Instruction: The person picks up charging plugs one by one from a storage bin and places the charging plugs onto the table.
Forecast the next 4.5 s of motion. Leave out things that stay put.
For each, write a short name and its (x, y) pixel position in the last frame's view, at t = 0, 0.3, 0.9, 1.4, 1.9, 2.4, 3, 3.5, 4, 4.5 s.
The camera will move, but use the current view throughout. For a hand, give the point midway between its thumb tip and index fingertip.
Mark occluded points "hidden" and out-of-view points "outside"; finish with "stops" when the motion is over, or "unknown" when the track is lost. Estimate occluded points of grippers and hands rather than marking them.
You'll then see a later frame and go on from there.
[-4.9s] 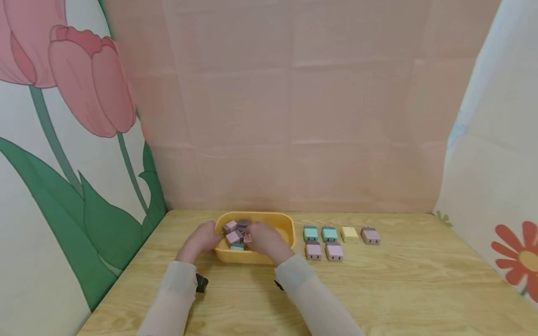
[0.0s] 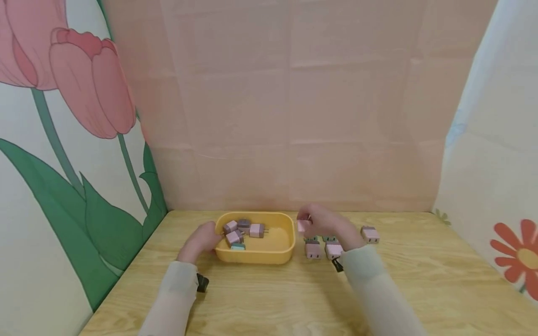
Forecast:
pink charging plug: hidden (319, 229) (348, 234) (353, 240) (353, 246) stops

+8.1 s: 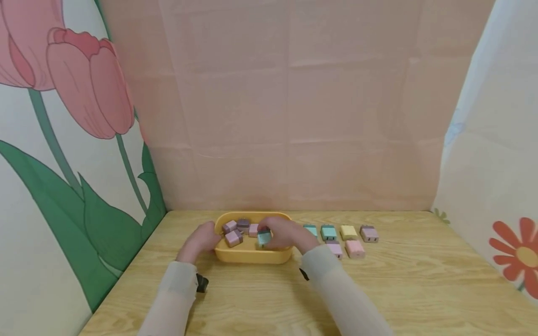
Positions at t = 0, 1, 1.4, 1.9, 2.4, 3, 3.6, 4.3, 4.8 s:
teal charging plug: (265, 239) (308, 232) (324, 233) (347, 231) (354, 234) (375, 241) (378, 250) stops
right hand: (274, 240) (319, 233) (335, 234) (358, 232) (365, 237) (389, 243) (392, 248) stops

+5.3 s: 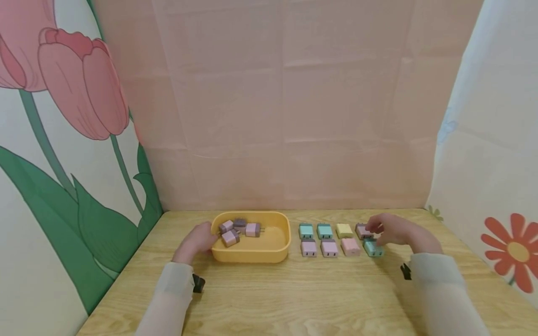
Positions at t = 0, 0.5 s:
right hand: (386, 237) (375, 227)

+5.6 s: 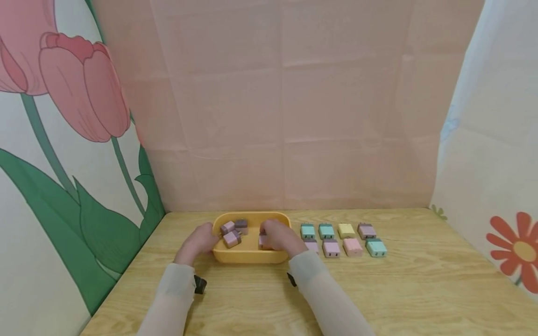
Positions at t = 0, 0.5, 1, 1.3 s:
lilac charging plug: (263, 241) (263, 239) (266, 231) (272, 225)
right hand: (274, 239) (275, 237) (276, 231) (282, 226)

